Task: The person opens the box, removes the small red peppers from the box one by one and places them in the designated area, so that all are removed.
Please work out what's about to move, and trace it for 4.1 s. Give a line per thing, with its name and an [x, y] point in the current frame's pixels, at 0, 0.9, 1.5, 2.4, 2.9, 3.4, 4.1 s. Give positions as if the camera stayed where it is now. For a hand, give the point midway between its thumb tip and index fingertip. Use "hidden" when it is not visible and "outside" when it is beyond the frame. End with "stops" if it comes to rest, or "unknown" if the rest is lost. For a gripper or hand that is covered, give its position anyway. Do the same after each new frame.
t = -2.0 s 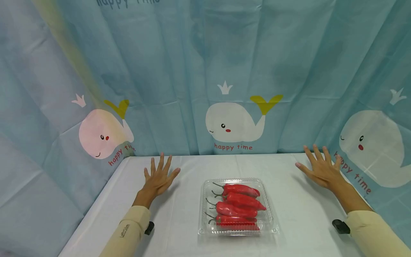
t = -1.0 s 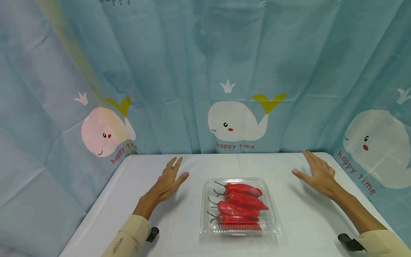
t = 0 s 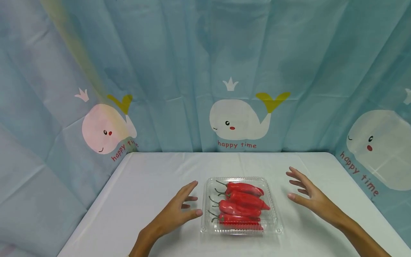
left hand: [196, 196] [203, 212] [203, 213] [200, 212] [200, 215] stops
right hand: [287, 182] [276, 207] [272, 211] stops

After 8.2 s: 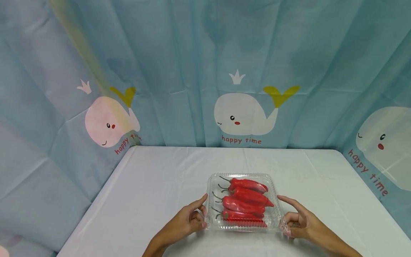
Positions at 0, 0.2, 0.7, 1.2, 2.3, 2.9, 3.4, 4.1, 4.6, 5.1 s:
clear plastic clamshell box: [244, 203] [244, 203] [244, 202] [244, 202] [243, 201] [243, 200] [243, 199] [243, 198] [242, 195] [242, 192]
left hand: [204, 211] [204, 211] [204, 211] [203, 210] [203, 207] [201, 198] [205, 199] stops
right hand: [278, 213] [278, 213] [278, 214] [278, 214] [279, 211] [279, 207] [279, 202] [278, 189] [275, 180] [273, 175]

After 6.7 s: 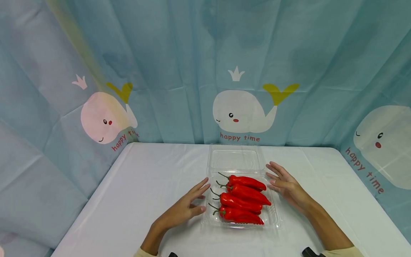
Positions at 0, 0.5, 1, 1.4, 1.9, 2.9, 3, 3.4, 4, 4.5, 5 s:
right hand: [267, 172] [270, 173] [270, 173] [263, 180] [253, 192] [244, 210] [243, 211] [242, 212] [239, 212] [238, 216] [237, 219]

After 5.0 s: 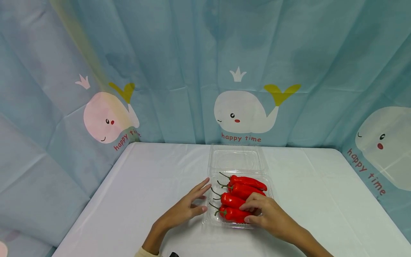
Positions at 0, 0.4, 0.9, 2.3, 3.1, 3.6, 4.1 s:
small red pepper: [240, 215] [239, 215] [239, 215] [247, 202] [259, 185] [267, 179] [273, 175]
right hand: [238, 219] [239, 219] [238, 219] [246, 203] [258, 179] [268, 173] [275, 171]

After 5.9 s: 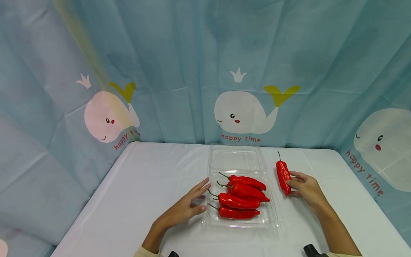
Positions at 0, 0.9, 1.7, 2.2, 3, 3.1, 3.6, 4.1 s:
right hand: [286, 177] [285, 179] [290, 176] [289, 171] [270, 172] [268, 174] [259, 179] [251, 185]

